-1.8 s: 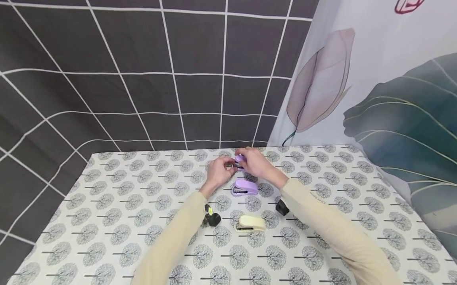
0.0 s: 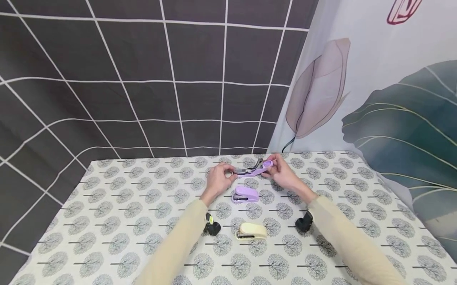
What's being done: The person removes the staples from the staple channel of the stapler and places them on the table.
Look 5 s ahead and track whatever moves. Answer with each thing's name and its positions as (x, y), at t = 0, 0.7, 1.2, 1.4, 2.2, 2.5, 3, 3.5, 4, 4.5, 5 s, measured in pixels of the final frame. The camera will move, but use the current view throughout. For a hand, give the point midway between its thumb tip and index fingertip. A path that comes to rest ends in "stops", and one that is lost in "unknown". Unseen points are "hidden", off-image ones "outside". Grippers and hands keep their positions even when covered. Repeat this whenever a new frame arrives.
purple stapler: (253, 170) (252, 172) (244, 172) (243, 171) (242, 172) (242, 172) (241, 172) (242, 172) (249, 173) (252, 171) (252, 170)
strip of staples: hidden hidden hidden hidden hidden hidden hidden (243, 168) (249, 160) (268, 156) (279, 159)
right hand: (271, 166) (262, 161) (246, 172) (245, 172) (245, 174) (244, 173) (243, 171) (244, 170) (255, 161) (276, 158) (286, 161)

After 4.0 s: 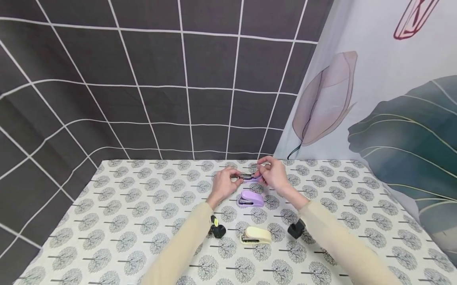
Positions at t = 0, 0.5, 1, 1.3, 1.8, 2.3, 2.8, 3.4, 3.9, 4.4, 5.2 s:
strip of staples: (256, 165) (274, 161) (285, 165) (283, 172) (277, 177) (276, 178) (277, 178) hidden hidden hidden hidden
left hand: (245, 179) (246, 179) (245, 179) (246, 179) (245, 179) (245, 179) (246, 179) (240, 176) (246, 202) stops
right hand: (261, 166) (282, 163) (292, 167) (289, 174) (284, 178) (283, 180) (284, 180) (287, 177) (254, 196) (246, 198) (258, 194)

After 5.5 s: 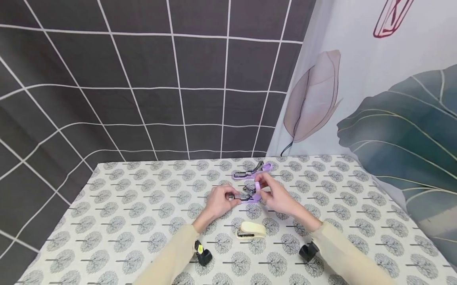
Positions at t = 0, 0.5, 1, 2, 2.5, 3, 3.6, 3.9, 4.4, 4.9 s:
right hand: (260, 189) (268, 191) (276, 193) (248, 203) stops

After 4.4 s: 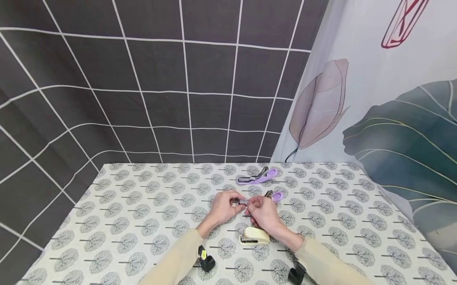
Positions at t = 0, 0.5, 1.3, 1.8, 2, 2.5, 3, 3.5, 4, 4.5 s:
strip of staples: hidden hidden (243, 201) (246, 200) (249, 197) (260, 188) (280, 186) (289, 190) (288, 200) (286, 204)
right hand: (251, 206) (250, 206) (250, 204) (250, 202) (252, 200) (266, 190) (286, 188) (296, 191) (296, 202) (294, 205)

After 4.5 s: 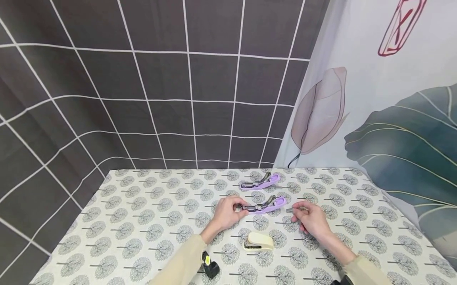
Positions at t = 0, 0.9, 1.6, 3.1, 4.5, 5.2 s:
left hand: (251, 211) (251, 211) (243, 212) (252, 249) stops
right hand: (297, 210) (300, 212) (279, 233) (262, 240) (284, 242) (286, 238)

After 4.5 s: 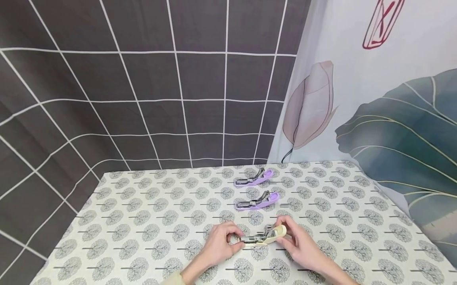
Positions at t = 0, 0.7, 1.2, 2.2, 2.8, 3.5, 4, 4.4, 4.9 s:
strip of staples: hidden hidden hidden hidden (245, 238) (246, 236) (251, 231) (264, 224) (281, 220)
right hand: (278, 236) (279, 231) (254, 244) (248, 244) (249, 242) (247, 238) (254, 233) (267, 226) (287, 220)

